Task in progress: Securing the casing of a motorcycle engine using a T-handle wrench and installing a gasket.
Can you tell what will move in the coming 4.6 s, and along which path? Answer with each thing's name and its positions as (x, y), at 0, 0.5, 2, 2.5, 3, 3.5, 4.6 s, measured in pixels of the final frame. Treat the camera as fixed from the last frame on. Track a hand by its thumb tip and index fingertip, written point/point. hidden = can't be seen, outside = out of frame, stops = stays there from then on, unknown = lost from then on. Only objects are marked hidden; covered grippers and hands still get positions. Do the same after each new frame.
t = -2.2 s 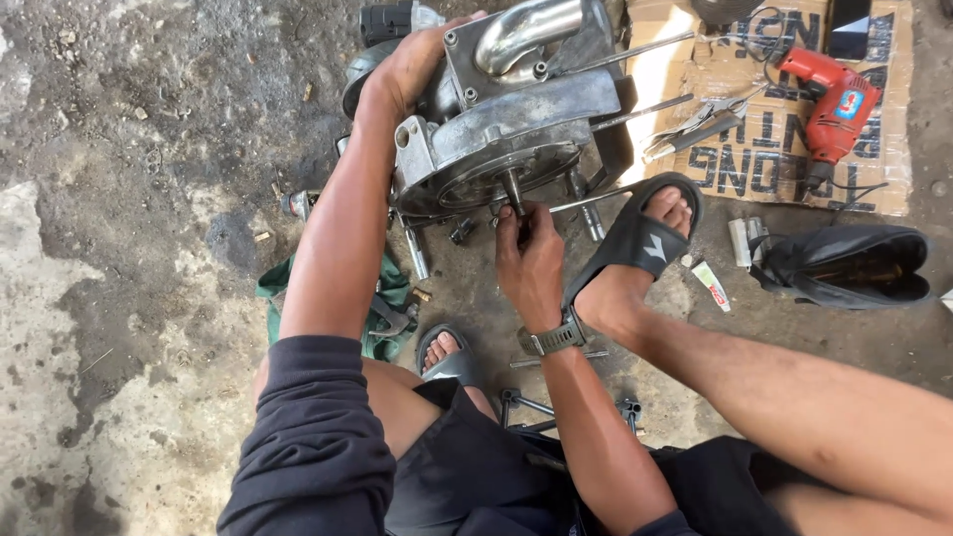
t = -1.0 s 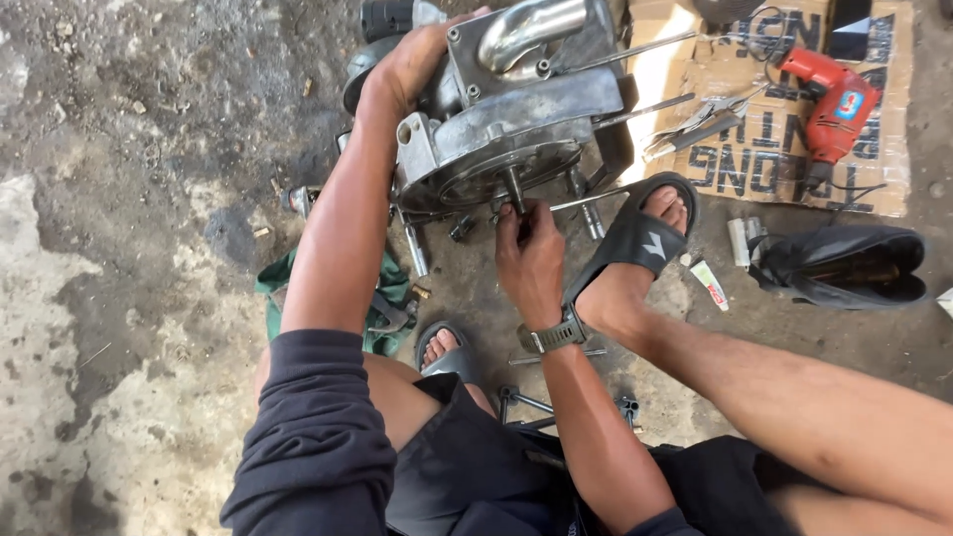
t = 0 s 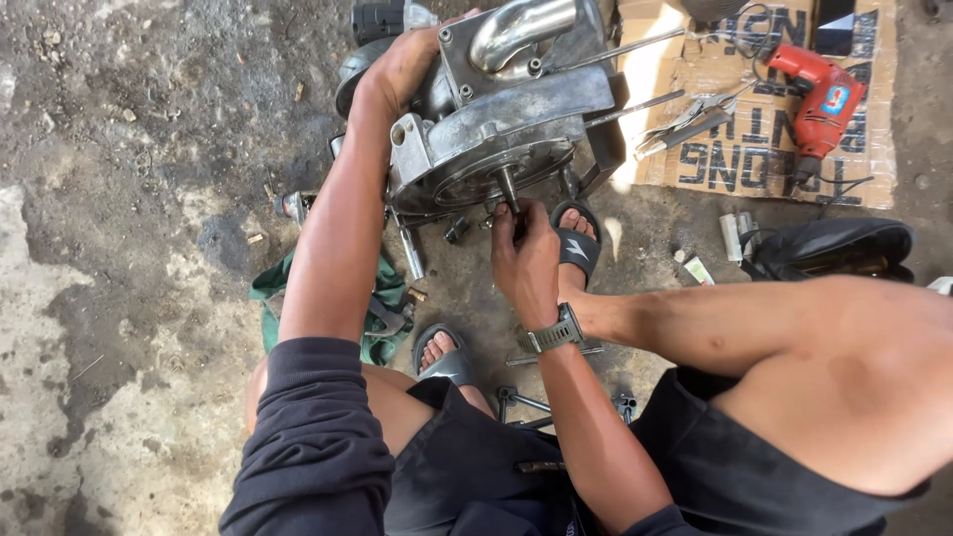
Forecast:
left hand: (468, 23)/(478, 51) (464, 28)/(473, 59) (456, 34)/(470, 63) stops

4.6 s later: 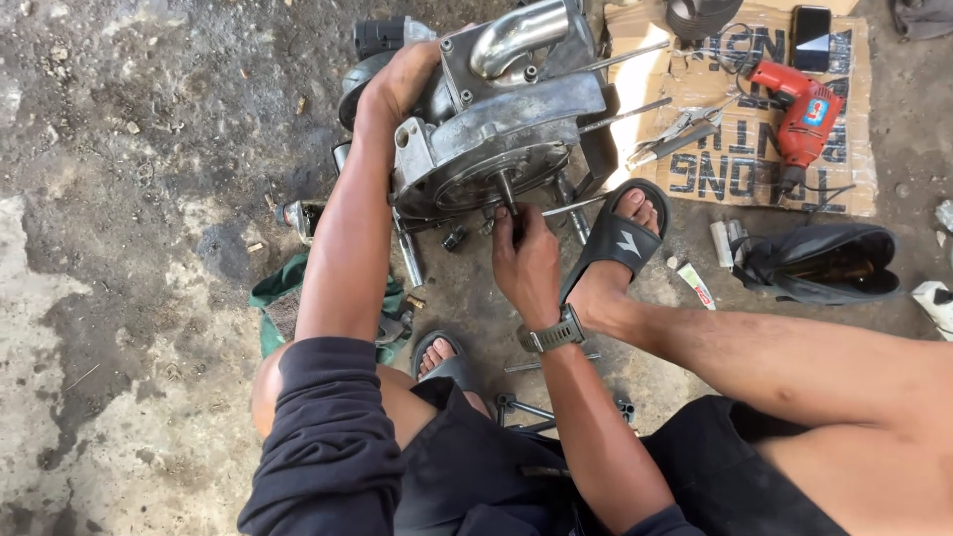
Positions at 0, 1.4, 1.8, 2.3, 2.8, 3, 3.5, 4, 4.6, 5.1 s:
left hand: (457, 45)/(470, 73) (458, 44)/(471, 73) (455, 48)/(467, 71) (459, 48)/(472, 75) (468, 30)/(483, 56) (452, 14)/(455, 42) (433, 41)/(421, 45) (434, 48)/(435, 43) (440, 49)/(435, 41) (441, 56)/(436, 47)
right hand: (502, 212)/(503, 221) (502, 211)/(503, 222) (502, 210)/(506, 221) (502, 210)/(504, 219) (513, 187)/(497, 213) (518, 184)/(502, 215) (511, 202)/(490, 222) (510, 201)/(486, 219) (514, 208)/(493, 220) (513, 211)/(492, 222)

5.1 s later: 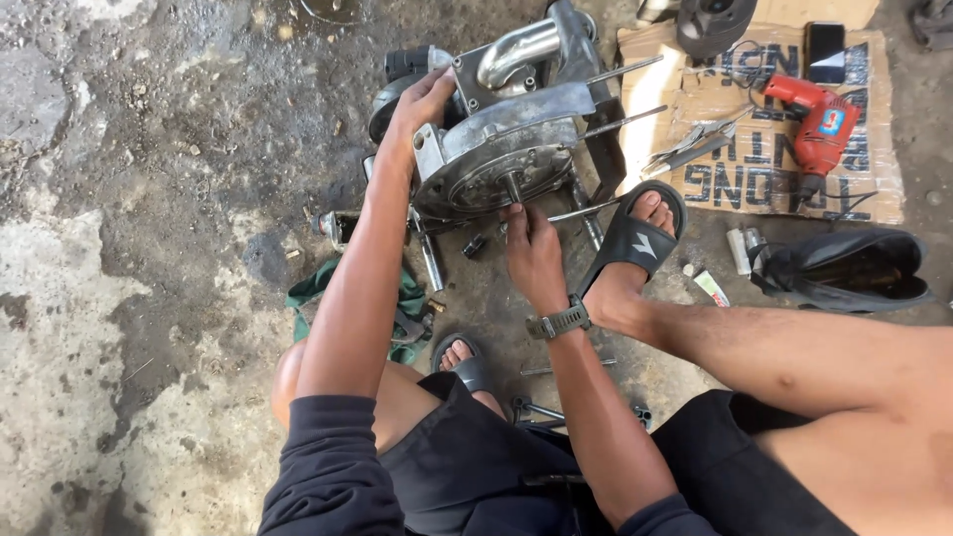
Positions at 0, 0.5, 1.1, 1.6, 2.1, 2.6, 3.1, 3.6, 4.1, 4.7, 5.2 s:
left hand: (455, 69)/(453, 63) (454, 69)/(455, 64) (461, 73)/(456, 70) (462, 72)/(463, 66) (462, 73)/(462, 68) (461, 71)/(462, 72) (458, 73)/(461, 68) (461, 73)/(459, 85) (458, 67)/(443, 83) (455, 68)/(448, 83) (454, 70)/(451, 79)

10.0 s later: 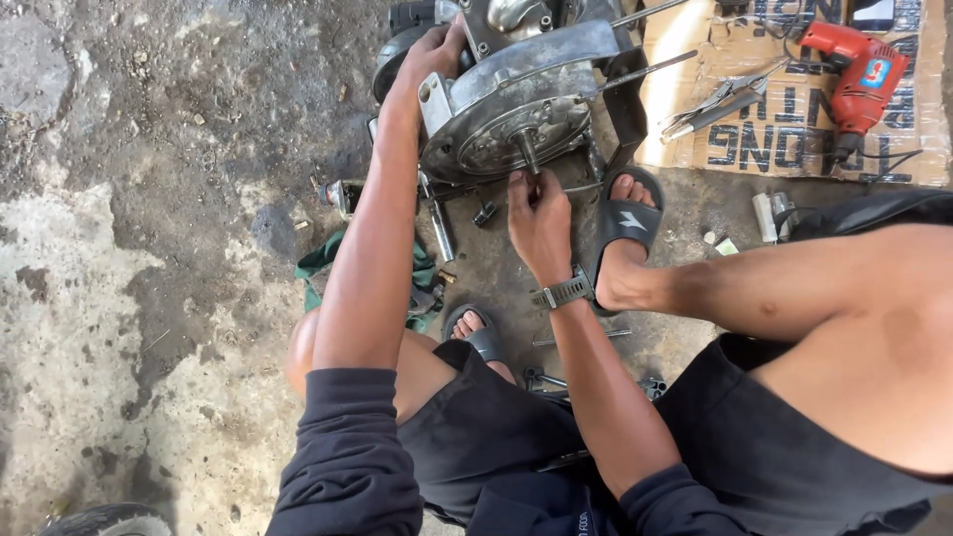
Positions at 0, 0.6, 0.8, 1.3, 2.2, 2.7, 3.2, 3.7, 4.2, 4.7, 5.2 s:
right hand: (515, 176)/(517, 195) (522, 176)/(525, 189) (518, 183)/(521, 197) (528, 187)/(527, 194) (521, 174)/(526, 195) (523, 168)/(520, 187) (521, 169)/(523, 186) (522, 169)/(517, 194) (529, 166)/(510, 184) (530, 167)/(515, 187) (518, 195)/(489, 217)

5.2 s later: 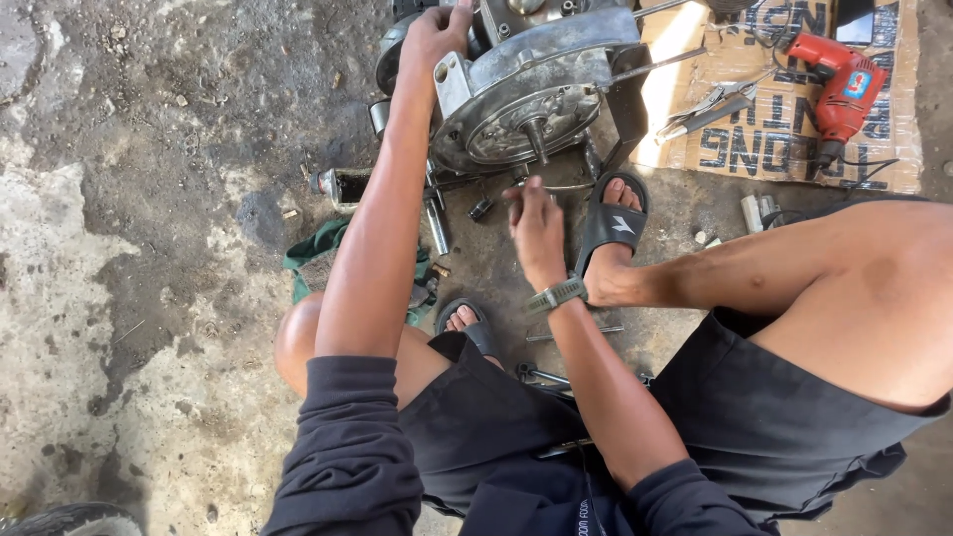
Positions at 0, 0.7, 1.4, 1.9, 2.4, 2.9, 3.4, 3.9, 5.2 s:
motorcycle engine: (527, 69) (526, 66) (523, 76) (526, 73) (520, 76) (524, 69) (520, 80) (522, 84) (553, 66)
left hand: (463, 2)/(465, 19) (452, 2)/(455, 18) (466, 1)/(459, 44) (463, 3)/(463, 19) outside/(459, 27) outside/(460, 12) (460, 3)/(460, 41) (465, 11)/(456, 26) (433, 87)/(461, 81)
right hand: (532, 179)/(500, 202) (467, 184)/(468, 197) (468, 186)/(474, 195) (468, 188)/(472, 200) (466, 182)/(472, 195) (465, 183)/(464, 192) (467, 185)/(470, 193) (470, 197)/(476, 208) (476, 194)/(481, 210)

